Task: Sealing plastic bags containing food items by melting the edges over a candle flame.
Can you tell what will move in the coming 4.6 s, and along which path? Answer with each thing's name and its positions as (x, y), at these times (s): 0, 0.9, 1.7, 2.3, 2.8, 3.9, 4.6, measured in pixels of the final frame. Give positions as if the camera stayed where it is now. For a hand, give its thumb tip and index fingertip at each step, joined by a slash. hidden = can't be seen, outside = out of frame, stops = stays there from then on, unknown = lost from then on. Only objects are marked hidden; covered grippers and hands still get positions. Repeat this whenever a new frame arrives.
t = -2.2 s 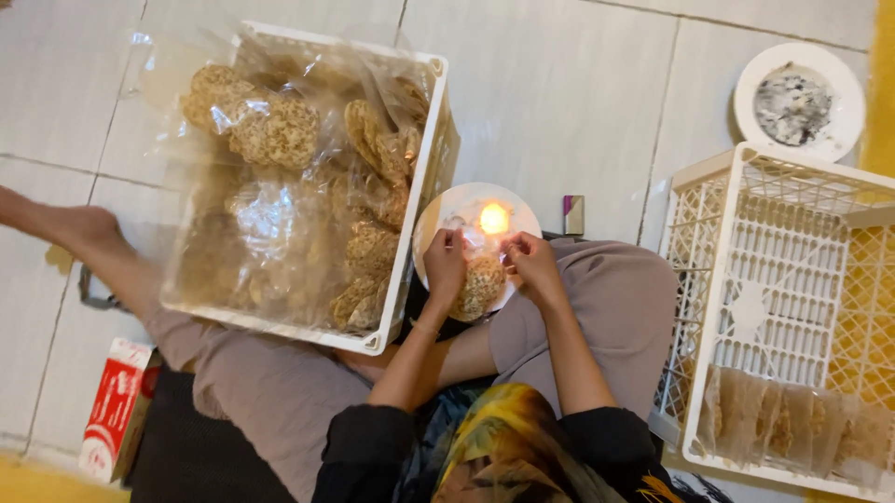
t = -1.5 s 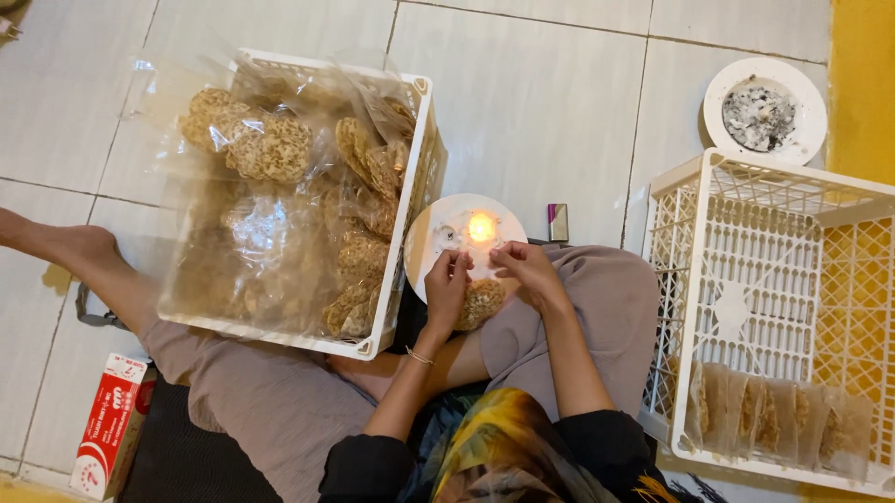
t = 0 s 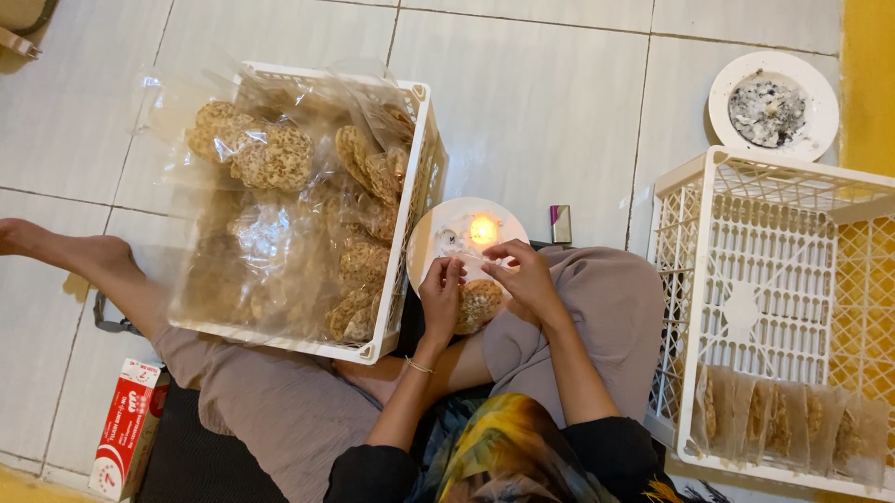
left hand: (455, 260)/(463, 267) (447, 249)/(453, 254) (449, 243)/(453, 251) (448, 243)/(452, 250) (451, 241)/(455, 249) (457, 236)/(461, 245) (456, 246)/(460, 254)
right hand: (482, 265)/(484, 254) (491, 253)/(490, 251) (500, 252)/(498, 249) (501, 253)/(498, 248) (502, 252)/(501, 247) (508, 251)/(504, 247) (505, 261)/(500, 253)

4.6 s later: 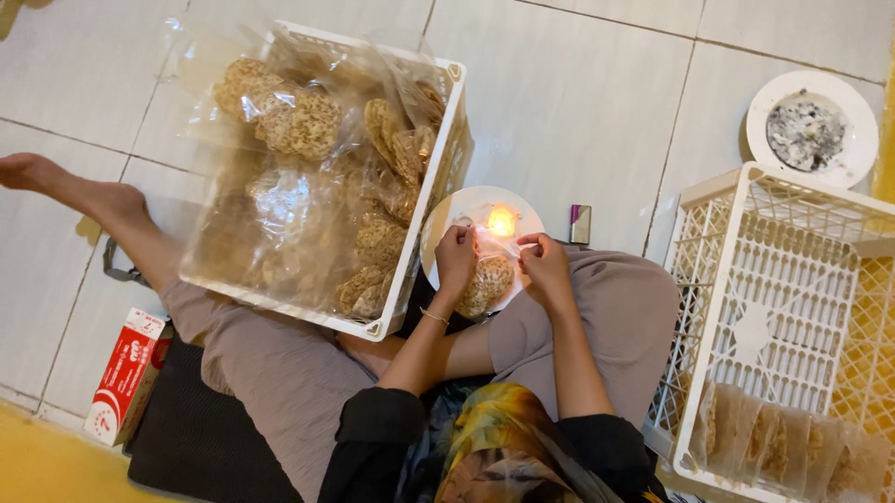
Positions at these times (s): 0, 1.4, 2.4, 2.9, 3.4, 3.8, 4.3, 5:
clear plastic bag of round crackers: (488, 281) (468, 299) (469, 300) (471, 295) (475, 286) (482, 278) (487, 273) (488, 273)
left hand: (474, 231)/(476, 240) (462, 253)/(465, 260) (465, 255)/(467, 262) (462, 247)/(466, 255) (459, 238)/(466, 246) (466, 229)/(469, 236) (474, 224)/(475, 233) (478, 223)/(479, 234)
right hand: (522, 252)/(517, 244) (477, 265)/(479, 264) (480, 267)/(481, 239) (481, 260)/(483, 236) (484, 252)/(486, 249) (513, 243)/(508, 232) (516, 247)/(515, 236) (513, 251)/(509, 244)

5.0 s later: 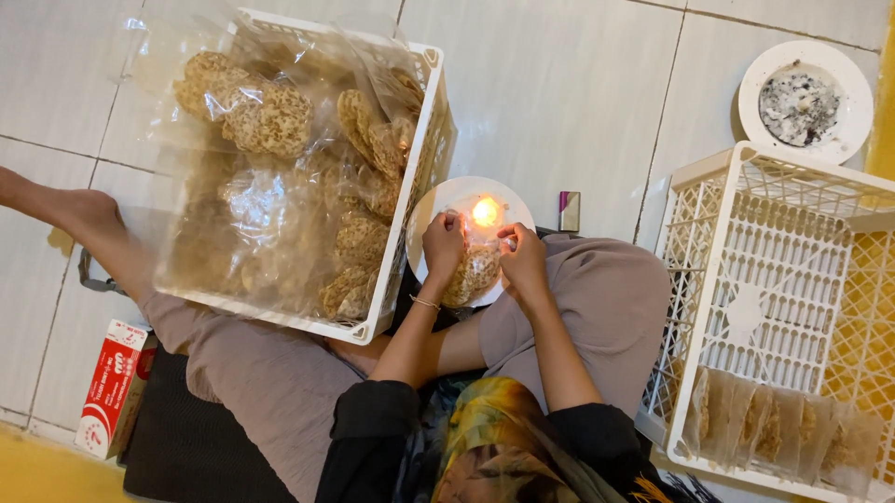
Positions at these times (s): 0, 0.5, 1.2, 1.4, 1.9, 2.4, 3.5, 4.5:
clear plastic bag of round crackers: (477, 268) (475, 280) (458, 292) (458, 293) (461, 296) (461, 295) (464, 294) (469, 283)
left hand: (464, 217)/(465, 228) (462, 230)/(463, 238) (455, 250)/(453, 259) (453, 253)/(453, 262) (457, 256)/(455, 263) (458, 256)/(456, 263) (464, 252)/(462, 258) (458, 233)/(460, 238)
right hand: (501, 245)/(497, 237) (494, 240)/(497, 239) (459, 257)/(461, 261) (456, 257)/(459, 263) (457, 260)/(458, 242) (464, 259)/(467, 223) (465, 244)/(466, 241) (492, 246)/(487, 239)

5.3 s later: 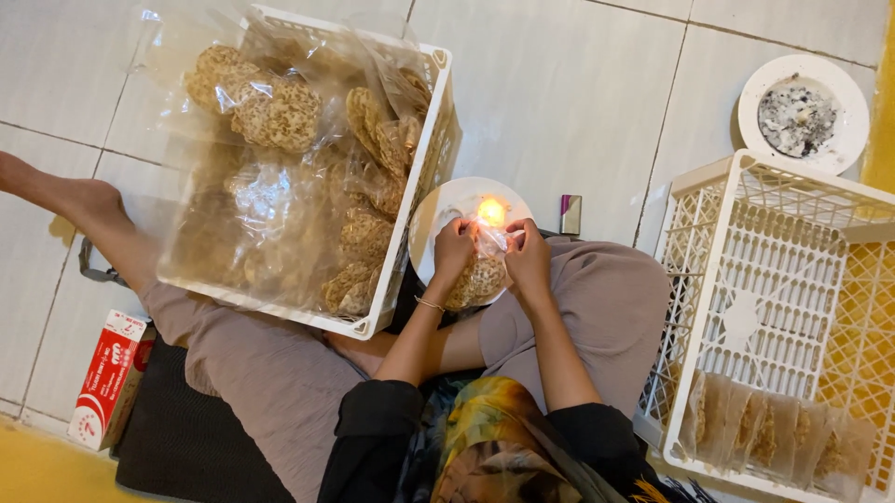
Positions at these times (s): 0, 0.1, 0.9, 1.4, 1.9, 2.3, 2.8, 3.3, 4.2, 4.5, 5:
clear plastic bag of round crackers: (481, 272) (483, 273) (486, 269) (486, 274) (482, 285) (478, 290) (479, 290) (479, 284) (486, 272) (487, 273) (483, 280)
left hand: (476, 225)/(479, 232) (479, 224)/(481, 231) (478, 221)/(480, 227) (483, 230)/(485, 233) (477, 240)/(478, 246) (477, 244)/(481, 249) (481, 244)/(482, 251) (476, 236)/(478, 243) (478, 222)/(480, 226) (481, 224)/(483, 228) (483, 230)/(484, 239)
right hand: (510, 241)/(508, 233) (511, 240)/(508, 233) (513, 236)/(509, 229) (512, 241)/(509, 235) (492, 244)/(494, 248) (484, 240)/(490, 245) (480, 237)/(486, 242) (490, 232)/(489, 241) (507, 243)/(507, 236) stops

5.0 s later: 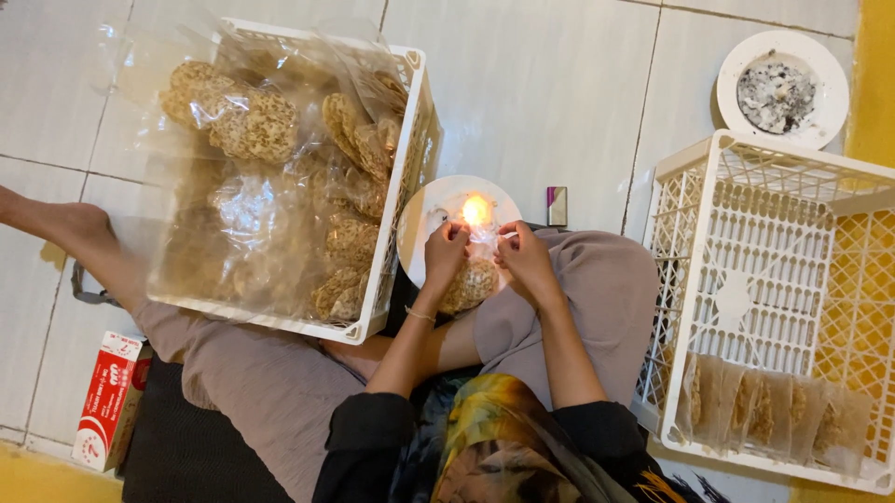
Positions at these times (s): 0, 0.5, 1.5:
clear plastic bag of round crackers: (473, 278) (456, 297) (460, 309)
left hand: (469, 229)/(471, 237) (451, 261)/(449, 267) (452, 287)/(455, 287)
right hand: (497, 242)/(495, 235) (454, 262)/(456, 267) (445, 277)/(452, 276)

